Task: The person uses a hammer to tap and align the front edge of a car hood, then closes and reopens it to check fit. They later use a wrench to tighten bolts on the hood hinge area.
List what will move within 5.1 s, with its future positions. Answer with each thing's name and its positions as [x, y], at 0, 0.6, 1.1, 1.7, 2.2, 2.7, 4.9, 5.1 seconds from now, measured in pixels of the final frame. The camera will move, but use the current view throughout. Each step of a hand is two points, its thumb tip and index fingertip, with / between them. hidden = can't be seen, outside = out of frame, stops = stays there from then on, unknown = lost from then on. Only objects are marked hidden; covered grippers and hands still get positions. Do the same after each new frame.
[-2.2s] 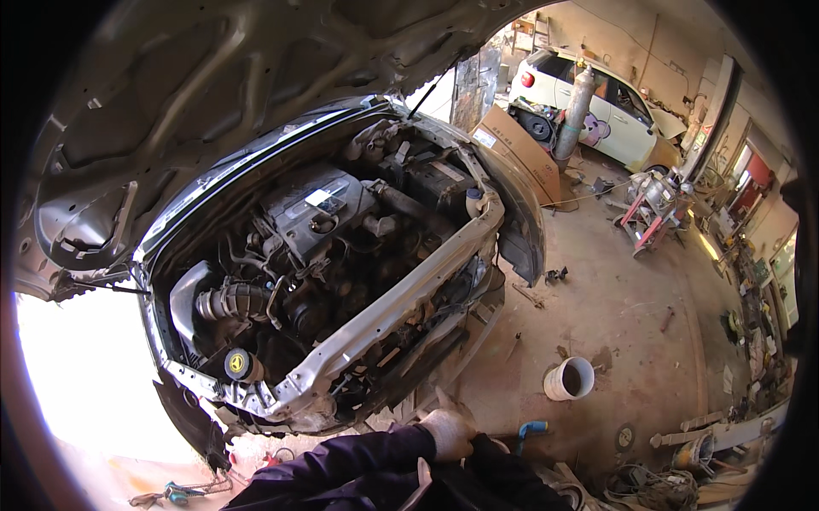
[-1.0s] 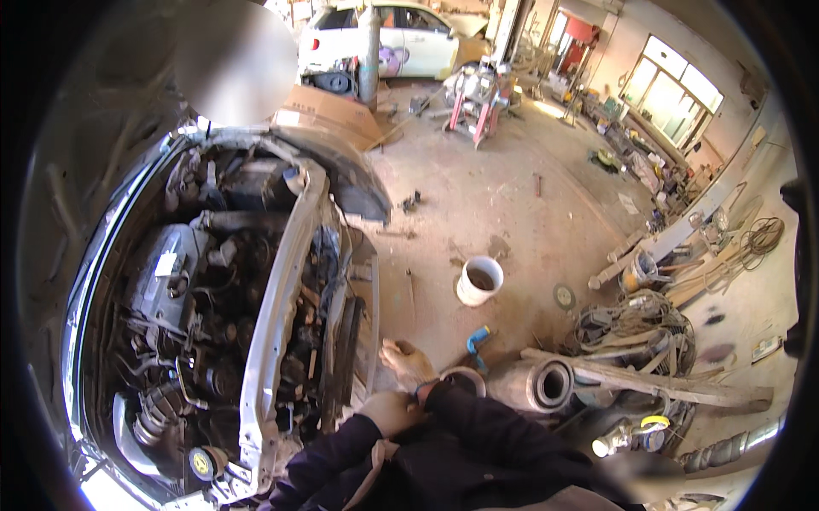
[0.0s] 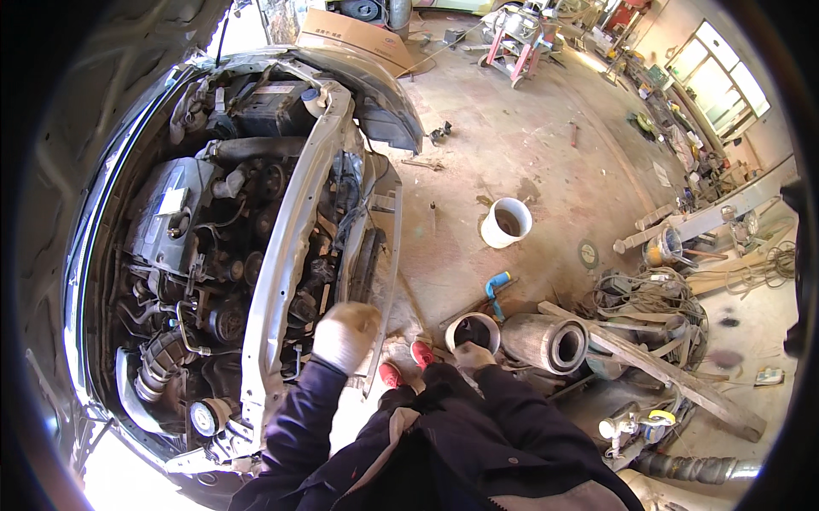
chrome ratchet wrench: [434, 217] [434, 217] [434, 217] [433, 229] [447, 205] [436, 173] hidden hidden
left hand: [375, 318]/[377, 316] [307, 194]/[290, 173] [254, 192]/[243, 181] [258, 183]/[239, 174] [282, 196]/[260, 186] [341, 152]/[310, 125] [120, 432]/[113, 421] [119, 432]/[110, 419]
right hand: [455, 349]/[457, 350] [493, 328]/[493, 336] [465, 241]/[473, 248] [426, 219]/[428, 220] [446, 220]/[441, 214] [452, 196]/[442, 192] [270, 351]/[266, 339] [270, 351]/[268, 339]

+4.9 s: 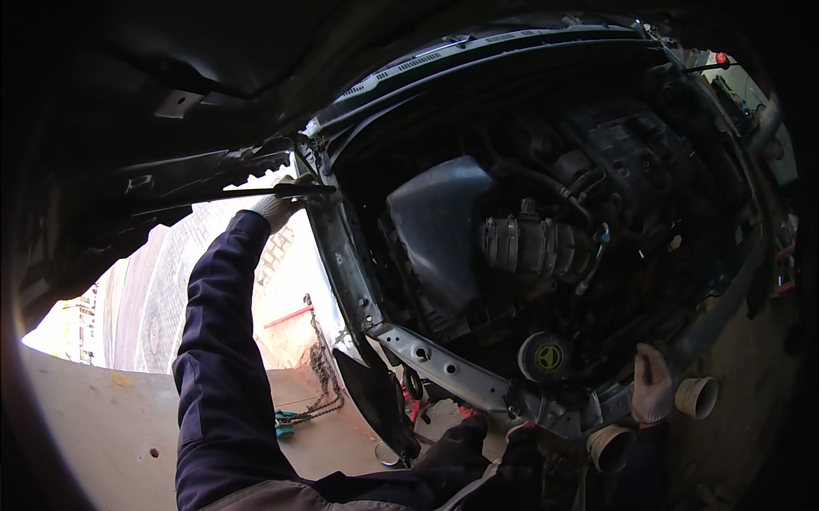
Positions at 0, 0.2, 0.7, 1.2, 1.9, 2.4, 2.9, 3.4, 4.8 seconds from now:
chrome ratchet wrench: hidden hidden [283, 239] [289, 236] [288, 236] [289, 233] [289, 234] [299, 216] [298, 218]
left hand: [305, 202]/[309, 184] [302, 201]/[309, 180] [308, 203]/[307, 188] [299, 198]/[304, 198] [304, 201]/[297, 198] [305, 197]/[303, 208] [298, 197]/[301, 197] [296, 204]/[297, 211] [303, 191]/[302, 187]

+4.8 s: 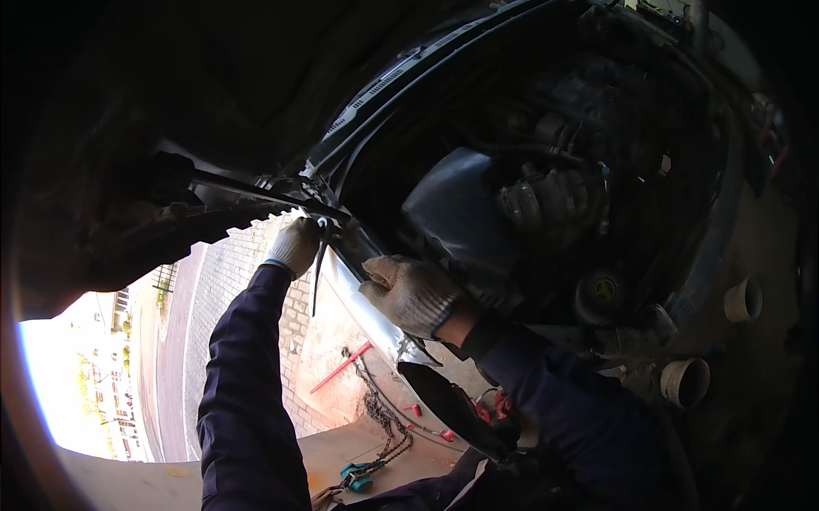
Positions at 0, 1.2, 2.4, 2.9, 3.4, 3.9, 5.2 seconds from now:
chrome ratchet wrench: [319, 262] [315, 271] [296, 266] [301, 268] [303, 267] hidden [324, 254]
left hand: [315, 234]/[313, 231] [309, 240]/[315, 239] [289, 277]/[289, 269] [301, 270]/[295, 264] [305, 263]/[296, 268] [305, 264]/[296, 266] [340, 334]/[330, 336]
right hand: [370, 281]/[373, 278] [296, 291]/[301, 297] [290, 293]/[293, 284] [299, 283]/[307, 276] [290, 282]/[294, 293] [288, 270]/[296, 285] [280, 302]/[290, 311]

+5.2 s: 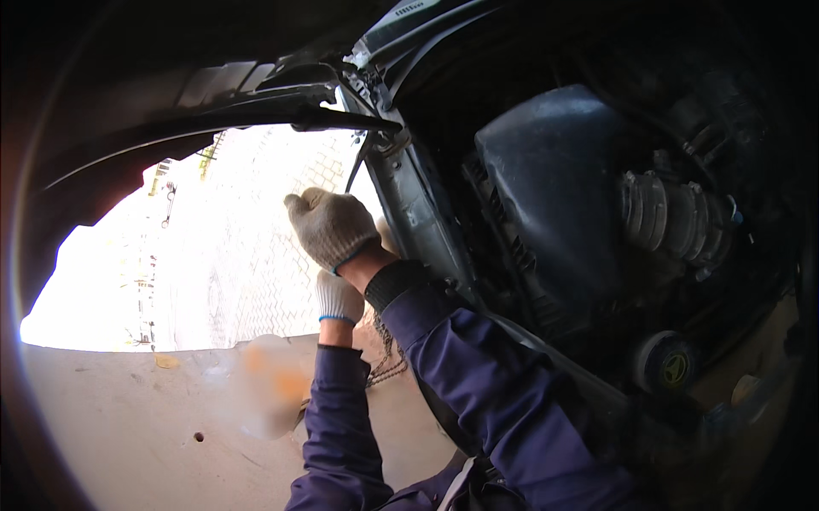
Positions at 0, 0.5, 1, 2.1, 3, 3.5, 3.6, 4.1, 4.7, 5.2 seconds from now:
chrome ratchet wrench: [357, 166] [347, 180] [355, 186] [370, 185] [382, 138] [432, 215] [423, 208] [404, 197] [422, 189] [424, 186]
grey car hood: [166, 57] [166, 57] [166, 57] [166, 57] [146, 69] [152, 51] [152, 48] [157, 45] [164, 38] [167, 36]
left hand: [355, 264]/[346, 260] [351, 348]/[349, 359] [415, 409]/[411, 411] [345, 235]/[344, 236] [363, 72]/[370, 50] [368, 76]/[380, 52] [369, 78]/[379, 53] [372, 83]/[377, 54] stops
right hand: [285, 219]/[299, 229] [332, 231]/[340, 218] [356, 233]/[354, 194] [349, 258]/[348, 224] [342, 130]/[348, 127] [413, 267]/[442, 259] [406, 249]/[443, 242] [386, 214]/[415, 196] [410, 200]/[448, 164] [411, 195]/[440, 179]

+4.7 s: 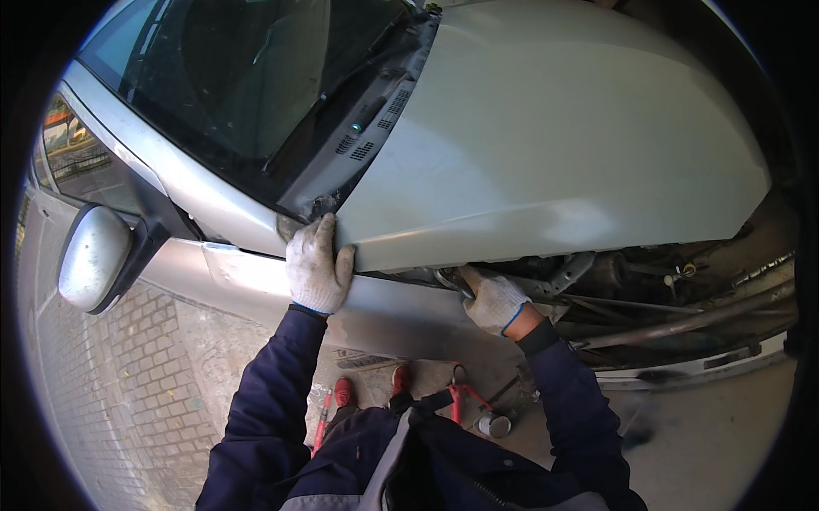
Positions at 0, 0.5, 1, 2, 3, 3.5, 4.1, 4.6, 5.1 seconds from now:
chrome ratchet wrench: [462, 286] [459, 285] [460, 285] [461, 276] [462, 277] [462, 283] [425, 285] [425, 328] [394, 315]
left hand: [348, 248]/[328, 215] [344, 249]/[329, 216] [345, 248]/[329, 215] [346, 250]/[331, 216] [349, 249]/[332, 215] [348, 249]/[332, 216] [355, 248]/[333, 215] [351, 254]/[331, 219] [389, 333]/[391, 335]
right hand: [468, 296]/[460, 260] [463, 295]/[460, 273] [464, 295]/[462, 269] [472, 286]/[469, 269] [472, 281]/[468, 267] [458, 287]/[467, 266] [417, 285]/[427, 274] [405, 284]/[404, 284] [397, 282]/[403, 267]

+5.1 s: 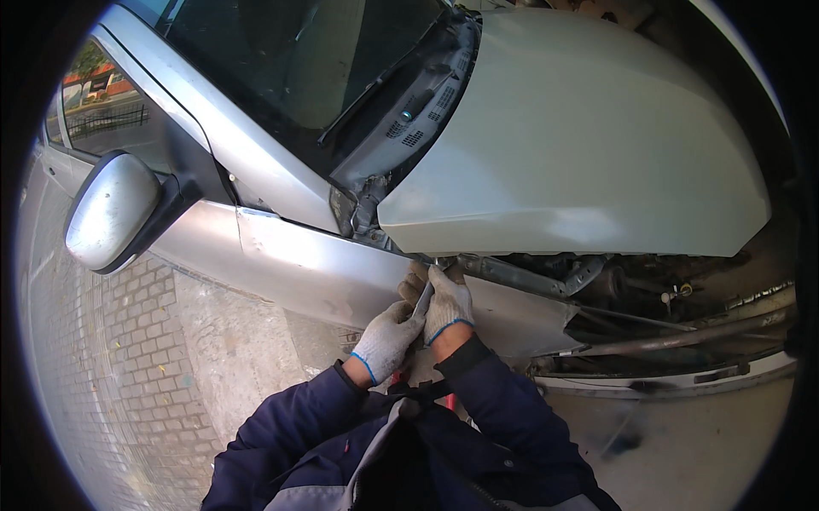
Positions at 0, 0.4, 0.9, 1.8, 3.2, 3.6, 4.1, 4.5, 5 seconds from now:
chrome ratchet wrench: [424, 300] [403, 268] [395, 267] [349, 249] [357, 269] [391, 293] [394, 296] [359, 283] [364, 287]
grey car hood: [582, 143] [584, 145] [596, 159] [652, 192] stops
left hand: [420, 317]/[418, 320] [390, 276]/[379, 268] [399, 276]/[370, 279] [335, 244]/[310, 265] [367, 280]/[335, 300] [400, 317]/[376, 327] [413, 330]/[387, 343] [348, 305]/[334, 306] [355, 317]/[344, 309]
right hand: [430, 268]/[434, 254] [458, 272]/[460, 256] [440, 266]/[441, 250] [501, 300]/[507, 284] [500, 312]/[502, 285] stops

